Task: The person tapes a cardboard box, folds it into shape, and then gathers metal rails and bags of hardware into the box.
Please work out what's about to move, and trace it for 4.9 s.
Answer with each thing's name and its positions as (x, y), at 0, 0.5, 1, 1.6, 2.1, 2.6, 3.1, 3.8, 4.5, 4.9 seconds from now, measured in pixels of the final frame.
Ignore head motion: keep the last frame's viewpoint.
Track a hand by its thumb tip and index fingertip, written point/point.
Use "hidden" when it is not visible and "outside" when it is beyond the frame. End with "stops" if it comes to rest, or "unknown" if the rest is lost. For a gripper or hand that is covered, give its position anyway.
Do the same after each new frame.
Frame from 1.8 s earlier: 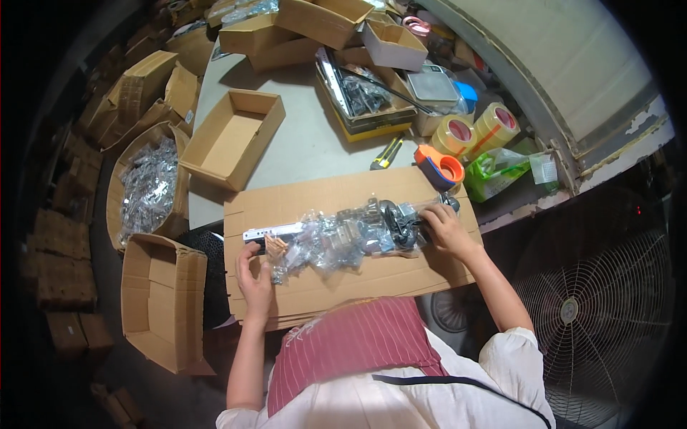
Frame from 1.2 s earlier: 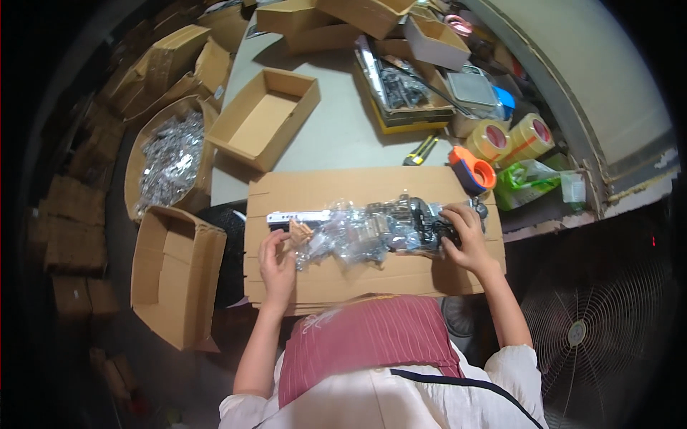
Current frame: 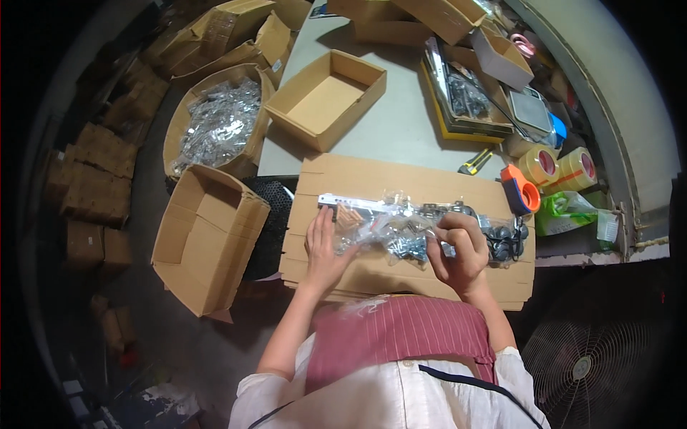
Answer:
small bag of dark hardware: (438, 211) (438, 211) (438, 211) (438, 211) (438, 211) (438, 211) (438, 211) (438, 219) (467, 200) (455, 216)
clear bag of silver hardware: (393, 227) (373, 223) (356, 225) (378, 230) (373, 232) (365, 232) (365, 236) (374, 234) (360, 229) (360, 229)
small clear bag of screws: (350, 242) (325, 238) (314, 228) (354, 223) (353, 229) (354, 235) (353, 238) (353, 234) (332, 229) (332, 229)
left hand: (358, 247)/(330, 212) (322, 244)/(318, 244) (309, 239)/(309, 239) (351, 220)/(356, 209) (348, 227)/(351, 217) (370, 250)/(362, 211) (357, 251)/(348, 244) (350, 240)/(343, 231) (427, 230)/(422, 224) (422, 221)/(409, 224)
right hand: (432, 233)/(440, 236) (386, 211)/(391, 213) (365, 248)/(361, 239) (394, 216)/(398, 187) (393, 231)/(387, 211) (377, 239)/(379, 231) (372, 232)/(369, 217) (454, 214)/(451, 194) (490, 216)/(493, 213) (480, 236)/(480, 227)

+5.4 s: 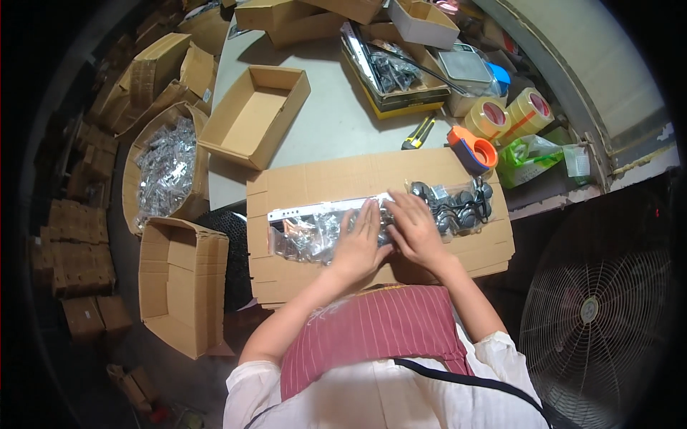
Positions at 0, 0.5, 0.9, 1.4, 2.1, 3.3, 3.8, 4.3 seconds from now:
orange and blue tape dispenser: (472, 149) (472, 149) (472, 149) (472, 149) (457, 117) (504, 108) stops
small bag of dark hardware: (384, 222) (386, 232) (399, 222) stops
left hand: (390, 246)/(376, 207) (382, 245)/(379, 213) (317, 174)/(317, 165) (315, 178)/(309, 174) (313, 176)/(307, 169) (322, 222)/(324, 194) (320, 207)/(323, 180) (317, 205)/(324, 188)
right hand: (397, 230)/(389, 210) (393, 238)/(383, 221) (428, 281)/(416, 268) (494, 241)/(497, 234) (459, 139)/(462, 130) (488, 219)/(480, 199) (480, 221)/(473, 202) (463, 221)/(454, 205)

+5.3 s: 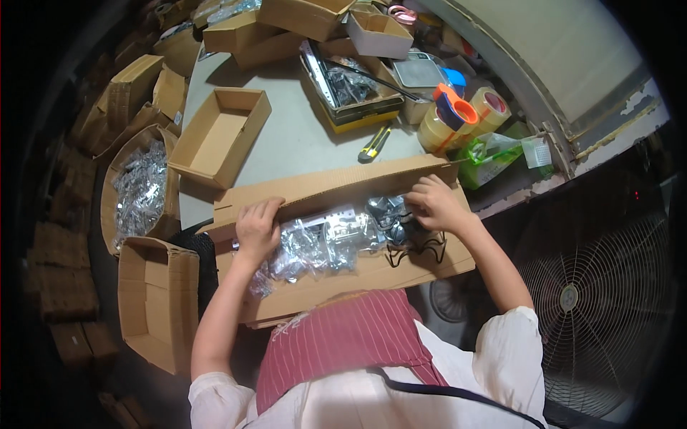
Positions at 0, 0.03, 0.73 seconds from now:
right hand: (418, 213)/(415, 205) (418, 218)/(416, 209) (437, 225)/(435, 218)

